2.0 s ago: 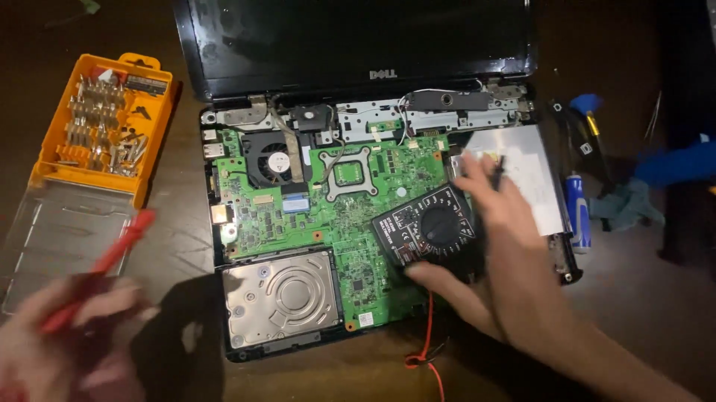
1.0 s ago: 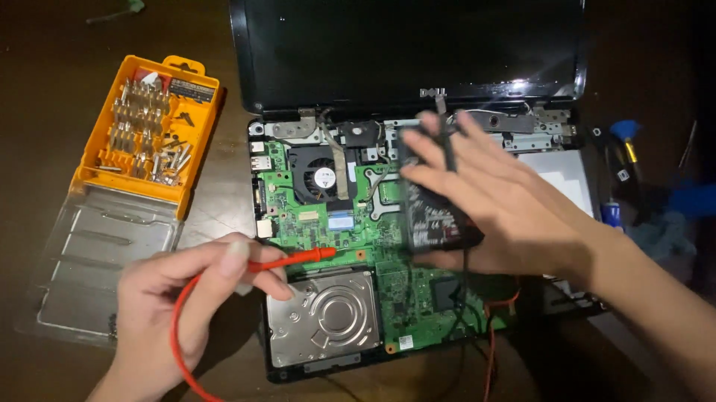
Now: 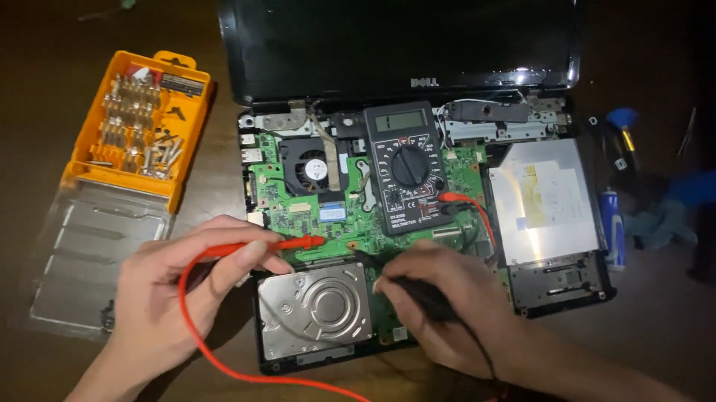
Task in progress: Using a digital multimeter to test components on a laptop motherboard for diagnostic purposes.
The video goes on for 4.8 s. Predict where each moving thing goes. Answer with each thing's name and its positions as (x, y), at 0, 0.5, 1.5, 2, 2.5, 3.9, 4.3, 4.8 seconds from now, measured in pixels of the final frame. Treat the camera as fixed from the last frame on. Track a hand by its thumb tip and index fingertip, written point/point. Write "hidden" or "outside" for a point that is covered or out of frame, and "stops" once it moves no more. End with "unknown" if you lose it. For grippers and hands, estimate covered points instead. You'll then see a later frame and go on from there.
red test probe: (268, 247) (274, 237) (281, 223) (282, 222) (283, 224) (290, 226) (294, 228) (296, 230)
black test probe: (408, 287) (369, 262) (354, 271) (351, 267) (348, 264) hidden hidden hidden
left hand: (260, 251)/(281, 243) (260, 236)/(283, 240) (267, 204)/(282, 228) (266, 209)/(285, 225) (265, 212)/(290, 224) (274, 217)/(295, 233) (279, 223)/(302, 233) (283, 229)/(305, 240)
right hand: (385, 290)/(382, 278) (367, 296)/(368, 270) (346, 306)/(352, 298) (342, 309)/(346, 304) (343, 331)/(332, 297) (344, 314)/(347, 292) (349, 303)/(351, 283) (349, 297)/(352, 284)

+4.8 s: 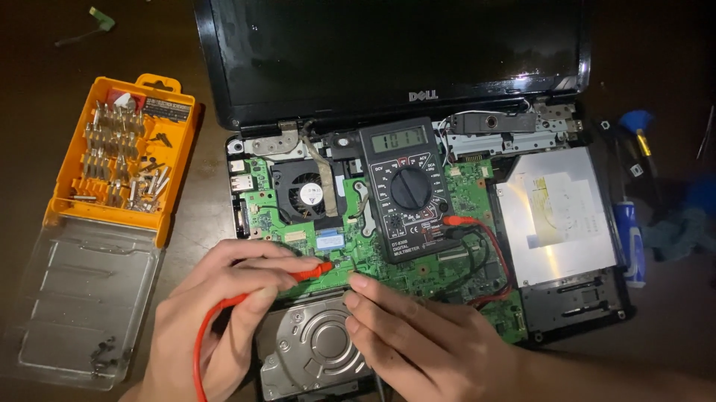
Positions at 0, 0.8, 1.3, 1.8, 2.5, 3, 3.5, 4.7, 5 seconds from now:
left hand: (266, 286)/(294, 290) (267, 293)/(294, 292) (268, 289)/(294, 288) (265, 290)/(294, 289) (257, 275)/(288, 284) (259, 277)/(287, 282) (258, 277)/(287, 283) (246, 284)/(278, 284) (247, 281)/(279, 285)
right hand: (347, 344)/(349, 330) (349, 354)/(348, 329) (349, 352)/(347, 330) (349, 347)/(347, 330) (351, 376)/(338, 338) (352, 389)/(335, 341) (352, 388)/(333, 341) outside/(341, 318) outside/(339, 321)

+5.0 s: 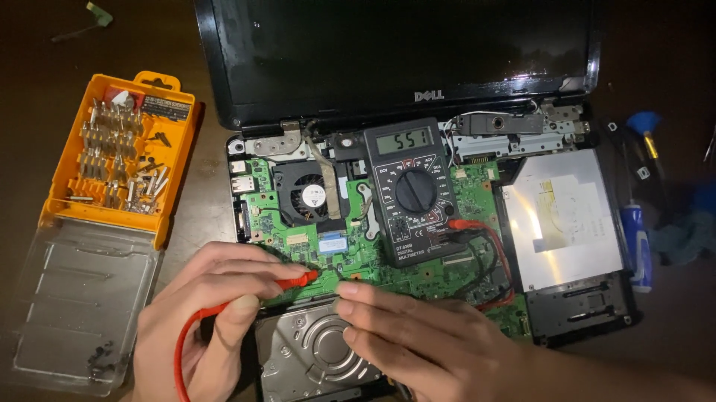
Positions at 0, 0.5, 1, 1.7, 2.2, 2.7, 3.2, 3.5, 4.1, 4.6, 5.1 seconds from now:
right hand: outside/(344, 331) (358, 400)/(343, 338) (344, 367)/(340, 338) (345, 363)/(342, 337) (344, 359)/(342, 336) (344, 361)/(344, 338) (345, 361)/(343, 338) (347, 359)/(343, 337) (348, 355)/(342, 337) (347, 364)/(342, 336) (366, 399)/(349, 328)

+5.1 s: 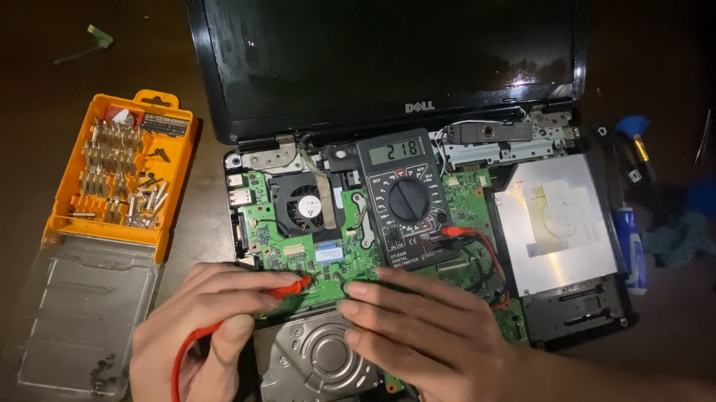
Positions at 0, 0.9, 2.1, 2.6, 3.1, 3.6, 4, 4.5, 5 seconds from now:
red test probe: (268, 297) (272, 299) (273, 299) (272, 298) (272, 298) (272, 298) (278, 298) (289, 298) (295, 311)
left hand: (248, 306)/(280, 310) (256, 312)/(285, 311) (254, 311)/(285, 311) (253, 311)/(285, 311) (253, 311)/(285, 311) (253, 311)/(285, 311) (259, 322)/(290, 314) (297, 332)/(316, 311) outside/(328, 312)
right hand: outside/(342, 334) outside/(342, 339) outside/(343, 340) outside/(341, 341) outside/(340, 342) outside/(340, 339) outside/(345, 338) (368, 356)/(340, 312) outside/(334, 314)

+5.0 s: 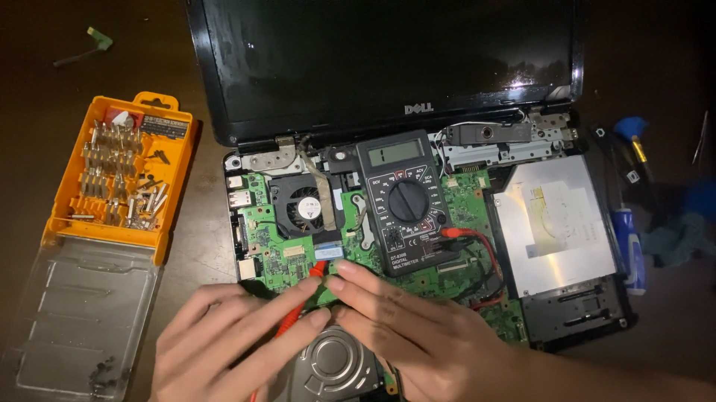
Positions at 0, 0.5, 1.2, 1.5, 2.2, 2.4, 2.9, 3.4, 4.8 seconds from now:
red test probe: (295, 310) (297, 310) (296, 308) (296, 309) (297, 310) (297, 309) (291, 311) (291, 311) (310, 280)
left hand: outside/(328, 312) outside/(325, 310) outside/(321, 313) outside/(323, 314) outside/(325, 314) outside/(321, 314) (302, 368)/(317, 318) outside/(322, 311) (300, 329)/(313, 311)
right hand: outside/(335, 314) (365, 346)/(334, 316) (358, 357)/(332, 319) (360, 350)/(333, 320) (361, 351)/(336, 320) (361, 349)/(336, 321) (353, 374)/(336, 323) (355, 357)/(333, 320) outside/(332, 336)

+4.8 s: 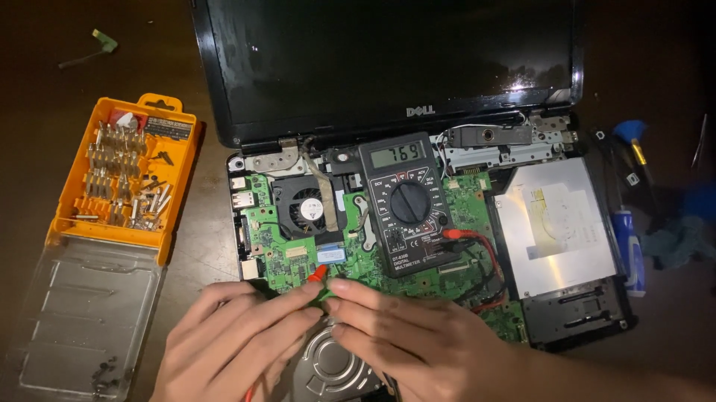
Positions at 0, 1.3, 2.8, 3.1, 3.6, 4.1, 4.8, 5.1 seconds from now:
red test probe: (313, 280) (315, 279) (304, 306) (302, 300) (221, 311) (226, 311) stops
left hand: (303, 328)/(316, 311) (304, 327)/(315, 313) (302, 342)/(323, 323) (285, 353)/(303, 333) (201, 286)/(229, 303) (215, 294)/(238, 306) (219, 292)/(243, 300) (222, 295)/(243, 300)
right hand: outside/(334, 336) outside/(334, 332) (357, 362)/(344, 311) outside/(336, 358) (351, 377)/(331, 343) (354, 371)/(332, 339) (356, 382)/(331, 336) (354, 378)/(330, 336)

